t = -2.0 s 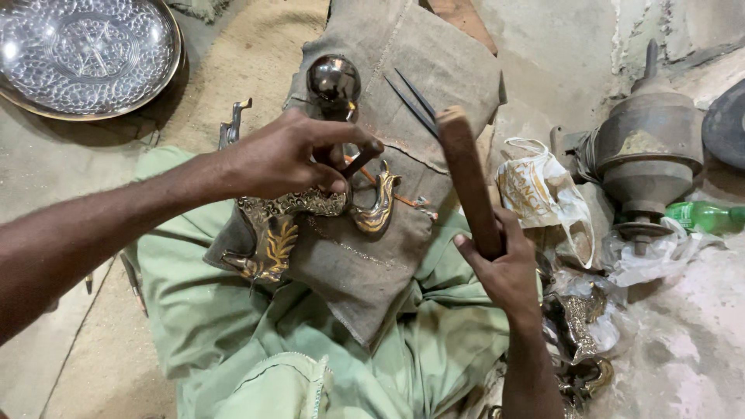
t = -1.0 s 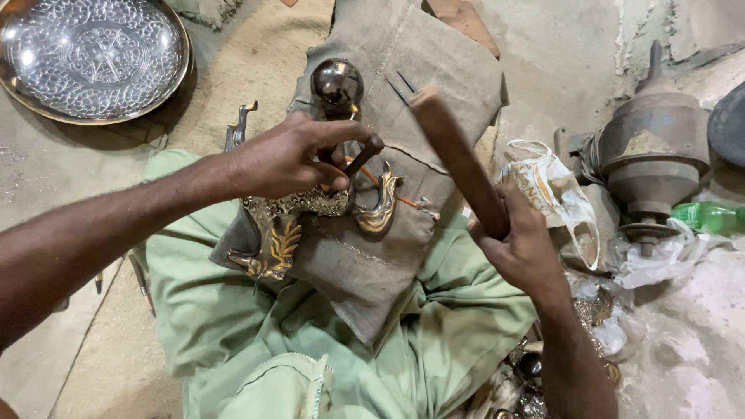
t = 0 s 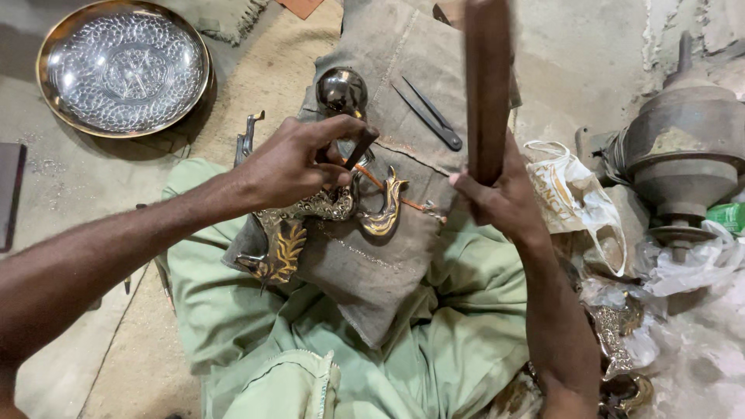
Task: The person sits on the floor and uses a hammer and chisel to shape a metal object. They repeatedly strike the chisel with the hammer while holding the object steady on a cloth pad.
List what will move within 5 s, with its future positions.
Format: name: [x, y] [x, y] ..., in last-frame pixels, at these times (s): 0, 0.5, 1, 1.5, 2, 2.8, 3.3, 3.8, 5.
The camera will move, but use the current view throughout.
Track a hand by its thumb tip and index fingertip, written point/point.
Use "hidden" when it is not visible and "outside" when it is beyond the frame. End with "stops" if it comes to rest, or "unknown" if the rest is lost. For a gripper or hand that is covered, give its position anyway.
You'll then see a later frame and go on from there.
wooden mallet stick: [488, 99] [466, 122] [451, 145] [438, 163] [485, 162] [458, 182] [486, 177] [500, 169] [441, 186]
small dark chisel: [360, 149] [360, 149] [360, 151] [361, 155] [375, 159] [376, 157] [372, 160] stops
left hand: [347, 176]/[368, 130] [349, 175]/[372, 128] [347, 173]/[376, 127] [350, 174]/[374, 126] [359, 188]/[393, 142] [361, 186]/[394, 143] [354, 186]/[388, 143] [353, 184]/[384, 145] [349, 188]/[384, 150]
right hand: [462, 174]/[486, 123] [457, 197]/[470, 151] [469, 201]/[484, 177] [482, 217]/[481, 186] [480, 207]/[508, 179] [472, 225]/[485, 198] [452, 223]/[475, 195] [460, 217]/[481, 190] [442, 248]/[463, 212]

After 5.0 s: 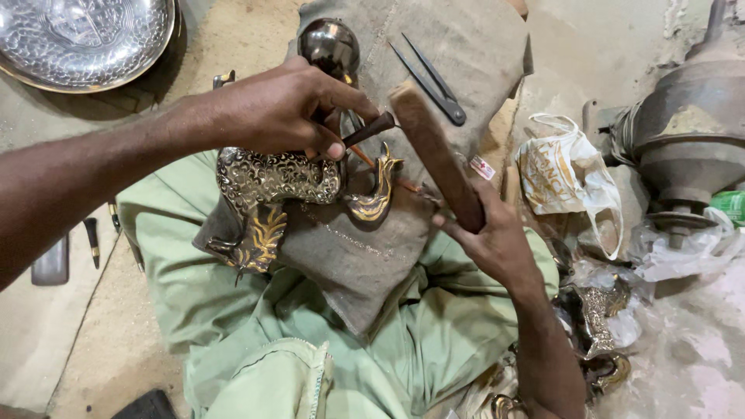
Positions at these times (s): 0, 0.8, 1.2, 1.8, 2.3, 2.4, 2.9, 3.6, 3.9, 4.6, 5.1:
wooden mallet stick: [439, 158] [459, 121] [455, 118] [440, 144] [468, 132] [453, 144] [449, 152] [481, 161] [439, 170] [516, 211] [573, 270]
small dark chisel: [367, 132] [353, 106] [356, 109] [357, 112] [359, 116] [360, 116] [362, 123] [364, 125] [365, 128] [404, 158] [419, 193]
left hand: [339, 158]/[379, 116] [337, 140]/[354, 89] [335, 140]/[360, 89] [334, 139]/[363, 94] [333, 144]/[373, 103] [338, 147]/[373, 104] [336, 155]/[378, 112] [336, 152]/[384, 115] [341, 155]/[381, 127] [361, 179]/[407, 152] [381, 206]/[447, 193]
right hand: [436, 224]/[460, 187] [443, 198]/[468, 162] [446, 197]/[466, 152] [439, 217]/[462, 168] [448, 205]/[478, 169] [439, 220]/[468, 170] [436, 221]/[467, 178] [443, 217]/[468, 192] [431, 239]/[457, 206] [474, 262]/[508, 235] [489, 295]/[517, 290]

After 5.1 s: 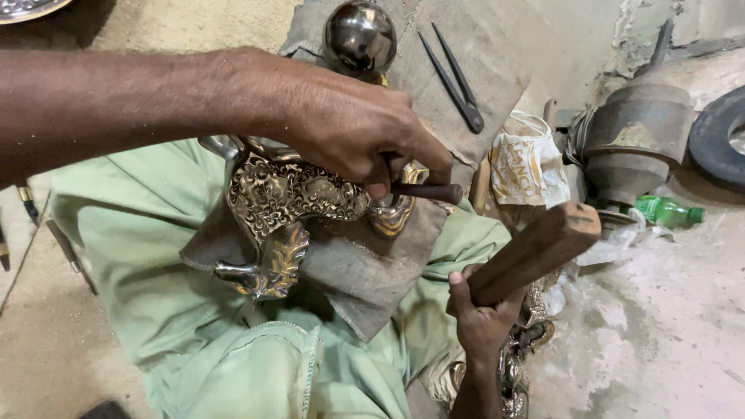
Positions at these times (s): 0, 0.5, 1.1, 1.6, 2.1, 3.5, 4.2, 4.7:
wooden mallet stick: [530, 256] [486, 243] [490, 242] [525, 254] [574, 269] [519, 242] [606, 270] [515, 251]
left hand: [382, 202]/[450, 193] [384, 201]/[446, 194] [383, 205]/[437, 198] [384, 208]/[435, 194] [380, 212]/[426, 196] [383, 210]/[439, 201] [376, 204]/[435, 193] [384, 214]/[442, 202]
right hand: [455, 276]/[478, 271] [458, 277]/[499, 264] [457, 278]/[503, 259] [467, 273]/[495, 272] [476, 270]/[493, 274] [472, 269]/[509, 267] [493, 265]/[534, 254] [471, 272]/[511, 261]

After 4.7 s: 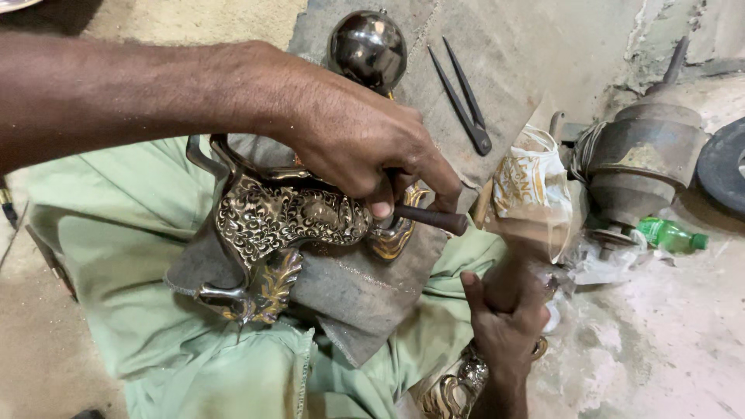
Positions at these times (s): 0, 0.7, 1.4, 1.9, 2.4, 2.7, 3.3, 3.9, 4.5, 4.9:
wooden mallet stick: [514, 262] [534, 265] [558, 259] [485, 231] [453, 216] [522, 182] [452, 194] [421, 208] [415, 191] [443, 186]
small dark chisel: [428, 216] [430, 224] [499, 65] [271, 67] [371, 134] [357, 121] [327, 157] hidden hidden [316, 134]
left hand: [386, 226]/[447, 216] [384, 226]/[450, 223] [464, 114]/[529, 47] [279, 138]/[285, 56] [352, 162]/[391, 122] [341, 155]/[375, 110] [322, 173]/[340, 149] [294, 160]/[324, 132] [280, 145]/[316, 126] [300, 141]/[324, 130]
right hand: [468, 281]/[510, 272] [474, 284]/[514, 272] [478, 289]/[516, 279] [429, 271]/[454, 259] [419, 261]/[442, 249] [448, 238]/[476, 217] [455, 247]/[498, 233] [474, 240]/[496, 225] [490, 218]/[499, 216] [478, 226]/[492, 219]

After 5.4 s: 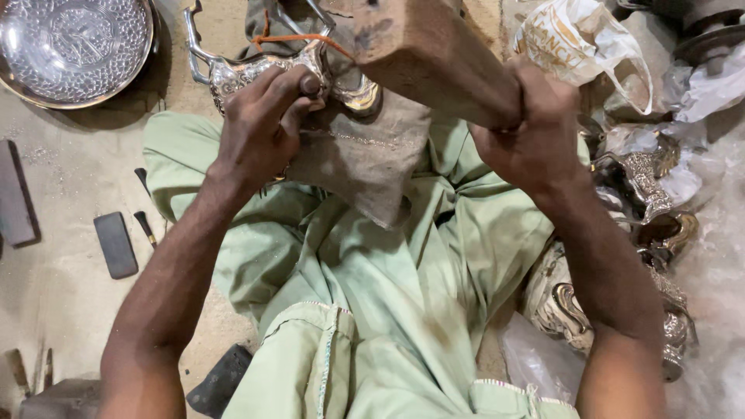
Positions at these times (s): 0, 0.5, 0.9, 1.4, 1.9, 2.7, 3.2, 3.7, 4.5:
wooden mallet stick: [442, 68] [428, 80] [405, 85] [403, 100] [431, 120] [423, 125] [462, 100] [475, 108] [438, 114]
small dark chisel: [307, 87] [307, 87] [310, 90] [313, 94] [316, 98] [318, 115] [335, 66] [349, 81] [348, 87]
left hand: [299, 102]/[309, 77] [296, 101]/[306, 67] [294, 104]/[310, 76] [287, 109]/[308, 78] [289, 113]/[313, 84] [297, 121]/[327, 92] [326, 91]/[335, 53] [336, 102]/[349, 70] [327, 105]/[345, 72]
right hand: [476, 110]/[499, 89] [478, 102]/[493, 88] [491, 98]/[504, 94] [491, 101]/[496, 96] [493, 116]/[498, 101] [502, 131]/[506, 113] [458, 161]/[490, 125] [460, 158]/[499, 126] [449, 170]/[478, 131]

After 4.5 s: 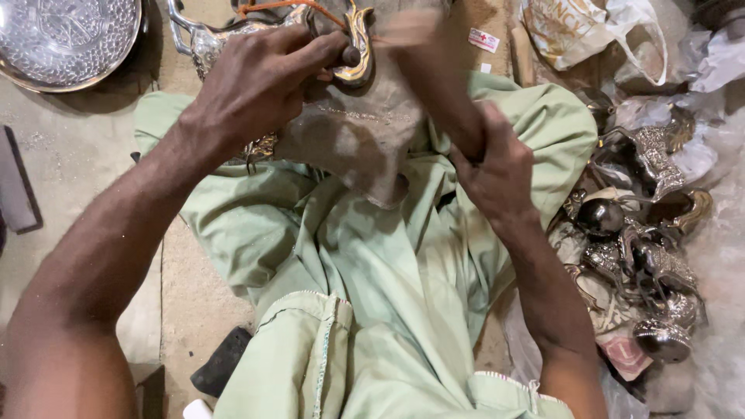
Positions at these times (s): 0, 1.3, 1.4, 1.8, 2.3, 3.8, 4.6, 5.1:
wooden mallet stick: [440, 87] [428, 83] [466, 77] [425, 92] [489, 90] [509, 50] [463, 53] [471, 68]
small dark chisel: [343, 58] [343, 52] [348, 50] [344, 52] hidden [329, 42] [334, 48] [334, 53]
left hand: [322, 79]/[339, 42] [328, 71]/[345, 35] [328, 71]/[344, 35] [330, 67]/[352, 34] unknown
right hand: [452, 147]/[482, 103] [458, 140]/[479, 110] [461, 131]/[493, 104] [459, 134]/[493, 107] [469, 148]/[498, 124] [489, 110]/[527, 59] [481, 108]/[498, 66] [471, 117]/[489, 74]

